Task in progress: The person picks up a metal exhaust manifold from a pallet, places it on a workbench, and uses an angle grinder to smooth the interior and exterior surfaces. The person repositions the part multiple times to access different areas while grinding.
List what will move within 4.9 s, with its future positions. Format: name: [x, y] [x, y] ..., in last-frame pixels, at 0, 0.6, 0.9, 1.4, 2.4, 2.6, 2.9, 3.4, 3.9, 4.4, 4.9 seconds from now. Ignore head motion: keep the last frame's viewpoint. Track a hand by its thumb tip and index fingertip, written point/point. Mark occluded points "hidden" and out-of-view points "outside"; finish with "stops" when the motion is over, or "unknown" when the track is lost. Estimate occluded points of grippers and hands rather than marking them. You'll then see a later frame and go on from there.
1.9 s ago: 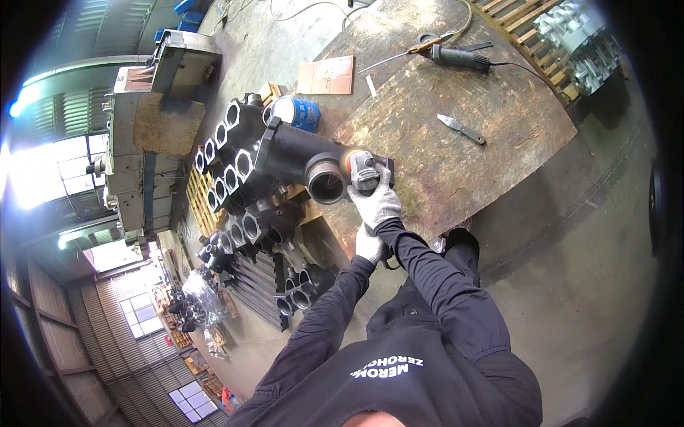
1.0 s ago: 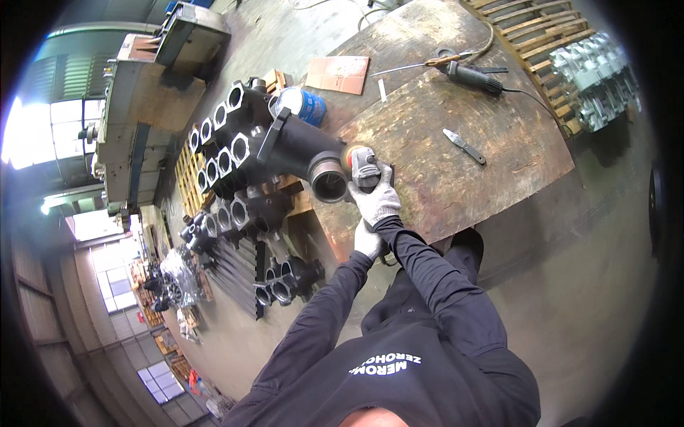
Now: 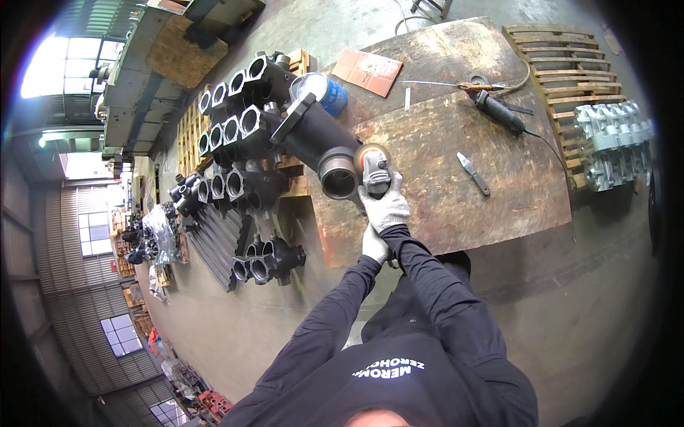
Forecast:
left hand: [380, 222]/[384, 212] [379, 222]/[390, 211] [380, 226]/[391, 215] [383, 223]/[394, 212] [390, 219]/[399, 207] [393, 221]/[402, 209] [393, 216]/[401, 203] [395, 217]/[404, 204] [398, 215]/[406, 202] [403, 210]/[410, 197] [401, 209]/[409, 195]
right hand: [362, 190]/[391, 168] [364, 194]/[394, 168] [366, 197]/[393, 168] [365, 195]/[392, 165] [367, 193]/[390, 160] [368, 194]/[391, 161] [368, 191]/[390, 159] [368, 192]/[390, 158] stops

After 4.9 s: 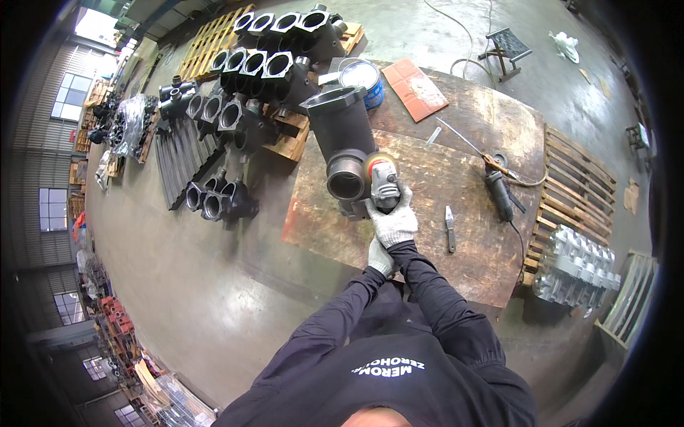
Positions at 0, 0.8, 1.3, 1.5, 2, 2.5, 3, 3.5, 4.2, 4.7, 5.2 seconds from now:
angle grinder with silver head and orange disc: [384, 187] [383, 178] [383, 183] [383, 183] [380, 171] [381, 173] [379, 174] [375, 161] [356, 153] [360, 154] [361, 149]
left hand: [379, 228]/[392, 219] [387, 225]/[397, 216] [399, 230]/[399, 220] [400, 229]/[399, 220] [401, 220]/[393, 211] [401, 222]/[401, 212] [394, 218]/[399, 208] [384, 205]/[398, 192] [397, 193]/[393, 182] [408, 193]/[399, 180] [403, 188]/[400, 175]
right hand: [368, 202]/[401, 182] [371, 196]/[399, 174] [370, 199]/[398, 173] [371, 201]/[398, 174] [368, 187]/[394, 163] unknown

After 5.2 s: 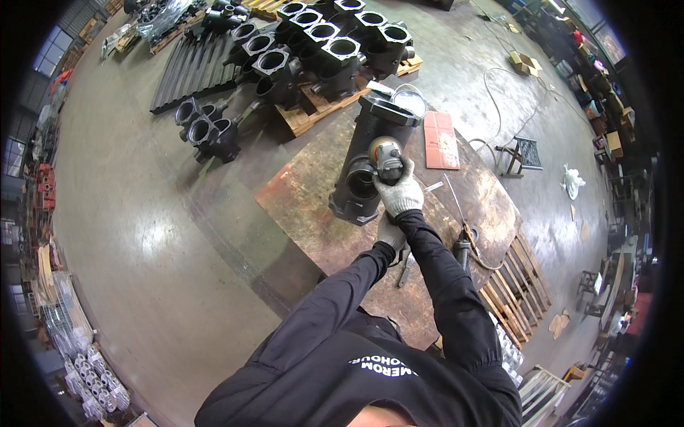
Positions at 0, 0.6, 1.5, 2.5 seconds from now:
angle grinder with silver head and orange disc: [388, 162] [396, 181] [381, 161] [394, 180]
left hand: [399, 213]/[401, 201] [383, 224]/[396, 215] [381, 209]/[393, 201] [378, 222]/[391, 215]
right hand: [375, 178]/[402, 158] [381, 192]/[412, 179] [371, 177]/[397, 156] [381, 192]/[411, 180]

